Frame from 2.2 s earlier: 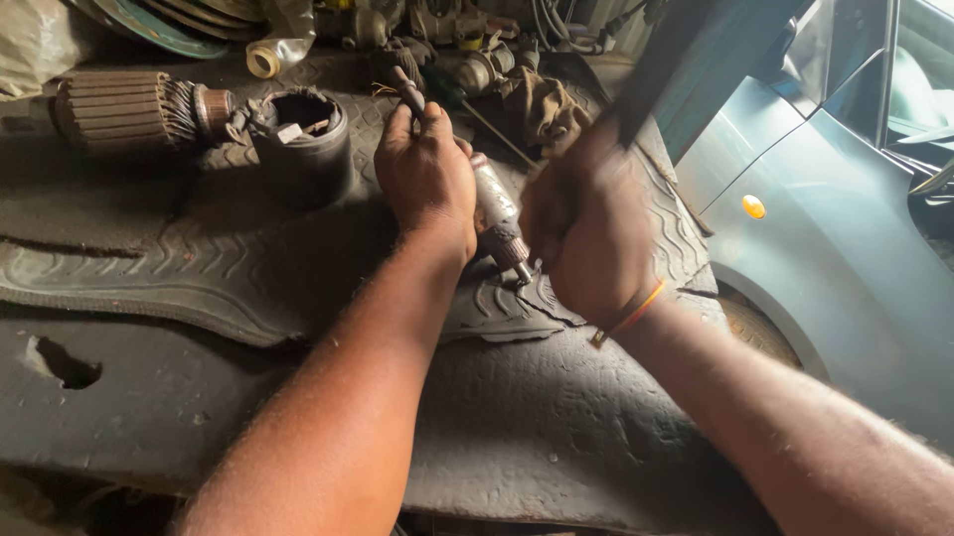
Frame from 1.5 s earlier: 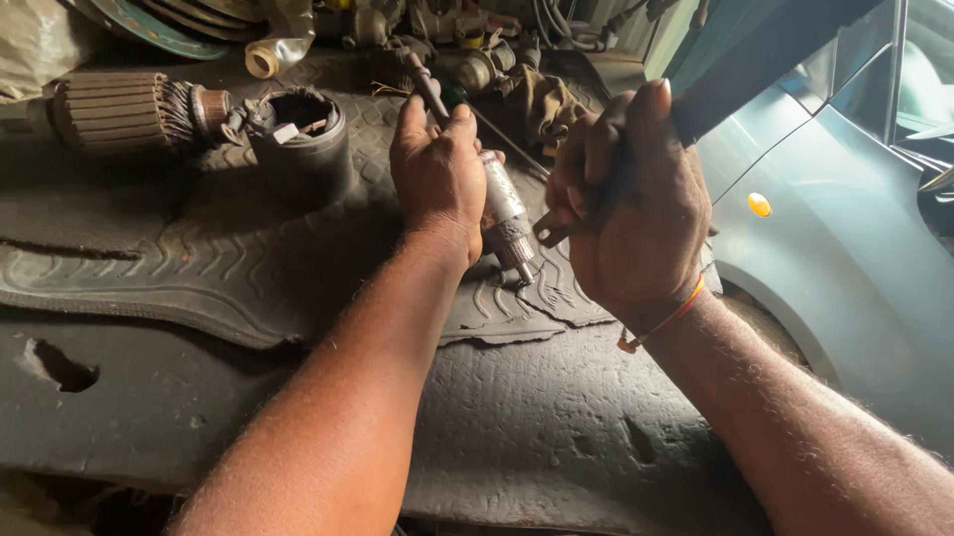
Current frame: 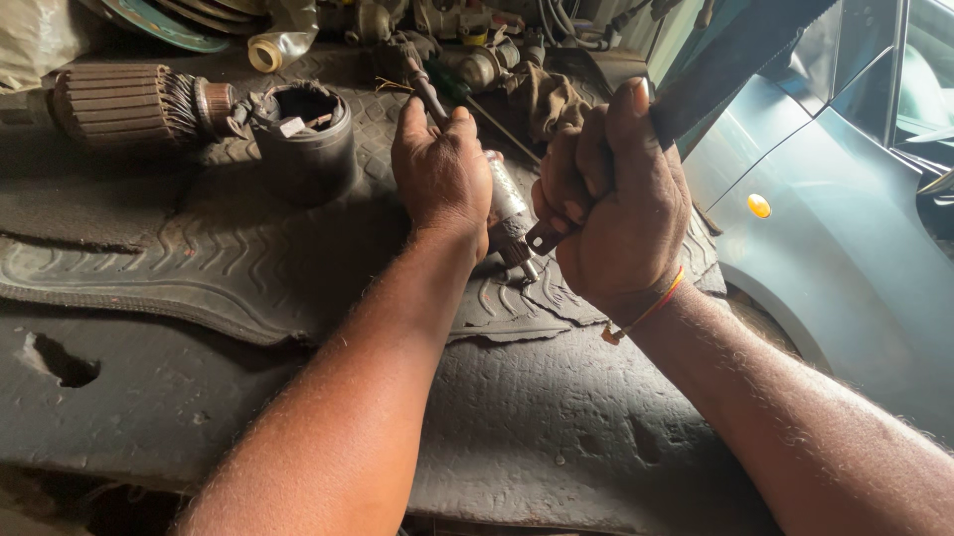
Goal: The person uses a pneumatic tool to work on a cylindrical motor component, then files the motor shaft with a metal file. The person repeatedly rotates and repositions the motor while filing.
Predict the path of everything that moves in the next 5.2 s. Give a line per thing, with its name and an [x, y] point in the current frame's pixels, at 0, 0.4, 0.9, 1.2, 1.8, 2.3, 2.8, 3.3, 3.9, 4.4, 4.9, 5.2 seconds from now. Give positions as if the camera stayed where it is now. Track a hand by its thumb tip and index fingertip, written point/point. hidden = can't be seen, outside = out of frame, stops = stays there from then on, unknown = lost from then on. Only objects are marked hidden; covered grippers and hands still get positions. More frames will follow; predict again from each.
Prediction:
wide hacksaw blade: [674, 112] [672, 115] [656, 132] [695, 128] [687, 126] [670, 127] [669, 124] [650, 126] [696, 124] [677, 126] [666, 122] [706, 133]
left hand: [462, 113]/[457, 103] [462, 114]/[455, 97] [460, 110]/[444, 94] [469, 109]/[474, 106] [466, 104]/[467, 98] [464, 107]/[461, 97] [463, 108]/[449, 97] [463, 103]/[465, 98] [481, 110]/[479, 101] [476, 113]/[462, 91] [475, 112]/[465, 91] [467, 106]/[475, 99]
right hand: [650, 88]/[617, 184] [639, 95]/[611, 178] [593, 136]/[587, 201] [657, 117]/[634, 183] [657, 102]/[624, 182] [639, 101]/[613, 183] [638, 97]/[613, 189] [593, 124]/[584, 190] [656, 102]/[635, 182] [642, 98]/[619, 179] [621, 104]/[599, 181] [655, 115]/[624, 177]

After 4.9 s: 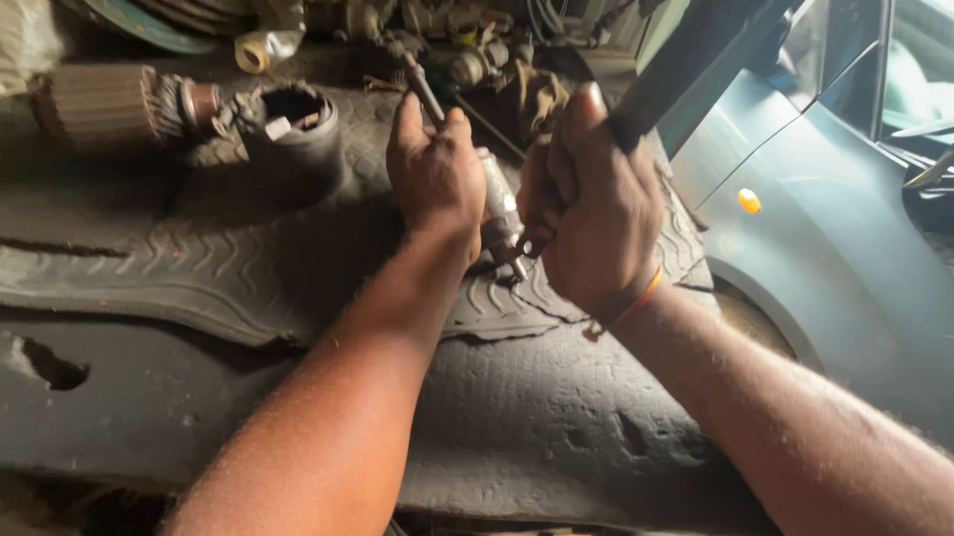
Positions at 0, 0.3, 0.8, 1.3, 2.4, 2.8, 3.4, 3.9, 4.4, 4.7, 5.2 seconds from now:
wide hacksaw blade: [638, 116] [679, 127] [667, 119] [648, 118] [674, 122] [663, 118] [646, 119] [645, 115] [639, 121] [625, 119] [625, 128]
left hand: [456, 111]/[447, 91] [449, 105]/[458, 98] [460, 117]/[443, 95] [458, 116]/[421, 93] [453, 114]/[455, 115] [466, 115]/[441, 103] [464, 118]/[442, 104] [460, 118]/[423, 102] [461, 117]/[426, 98] [462, 117]/[435, 98] [459, 121]/[437, 102]
right hand: [594, 100]/[575, 176] [629, 110]/[601, 171] [633, 97]/[611, 173] [613, 95]/[598, 169] [636, 101]/[615, 178] [632, 97]/[609, 171] [610, 96]/[597, 166] [609, 87]/[596, 163] [603, 100]/[589, 170] [588, 107]/[577, 173] [588, 119]/[576, 183]

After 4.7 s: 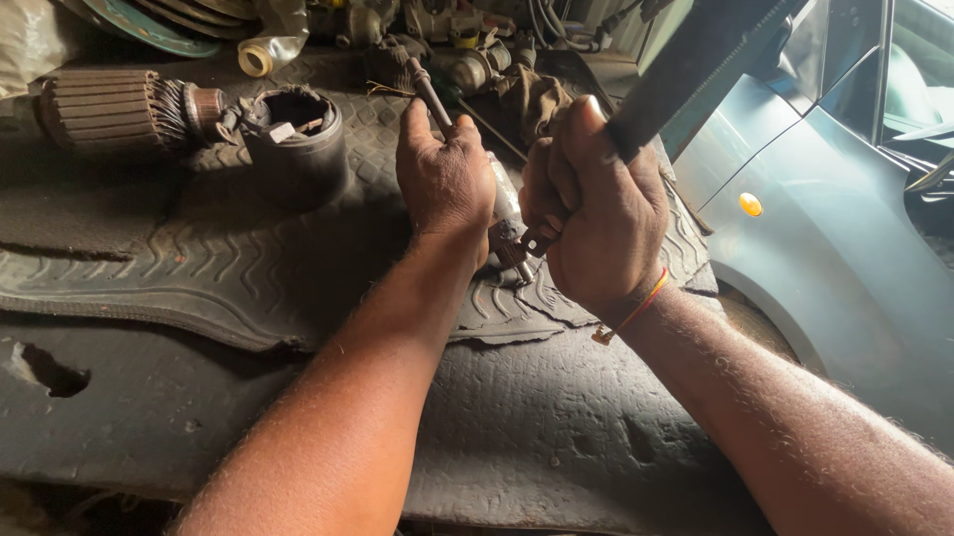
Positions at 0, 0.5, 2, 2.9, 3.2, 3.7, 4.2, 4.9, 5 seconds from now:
small silver motor armature with shaft: [502, 194] [501, 195] [507, 199] [500, 196] [503, 195] [488, 195] stops
wide hacksaw blade: [635, 122] [635, 131] [654, 124] [642, 153] [640, 149] [691, 107] [649, 88] [616, 236] [613, 252]
left hand: [466, 118]/[439, 98] [463, 121]/[441, 102] [464, 118]/[437, 105] [481, 118]/[447, 102] [502, 130]/[460, 109] [492, 123]/[472, 104] [483, 109]/[471, 112] [496, 102]/[481, 113] [497, 103]/[486, 116]
right hand: [597, 110]/[584, 177] [597, 121]/[584, 187] [616, 101]/[602, 171] [605, 140]/[599, 206] [602, 139]/[595, 204] [659, 99]/[600, 105] [625, 109]/[602, 71] [564, 265]/[546, 235] [565, 273]/[542, 240]

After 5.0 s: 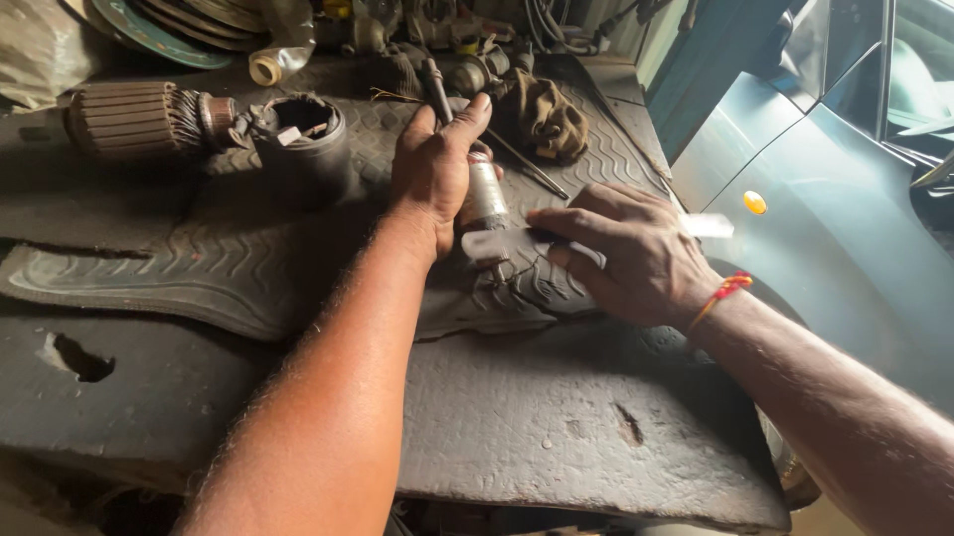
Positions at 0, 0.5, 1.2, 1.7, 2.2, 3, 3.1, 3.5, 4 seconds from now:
wide hacksaw blade: [599, 235] [593, 242] [629, 237] [626, 233] [631, 234] stops
left hand: [488, 99]/[480, 112] [493, 101]/[480, 110] [496, 102]/[482, 110] [494, 100]/[481, 114] [494, 95]/[484, 112] [504, 141]/[486, 114] [509, 137]/[496, 126] [508, 137]/[492, 105] [510, 139]/[488, 102]
right hand: [555, 257]/[532, 226] [560, 255]/[559, 239] [546, 277]/[533, 239] [541, 274]/[532, 235] [541, 269]/[537, 231] stops

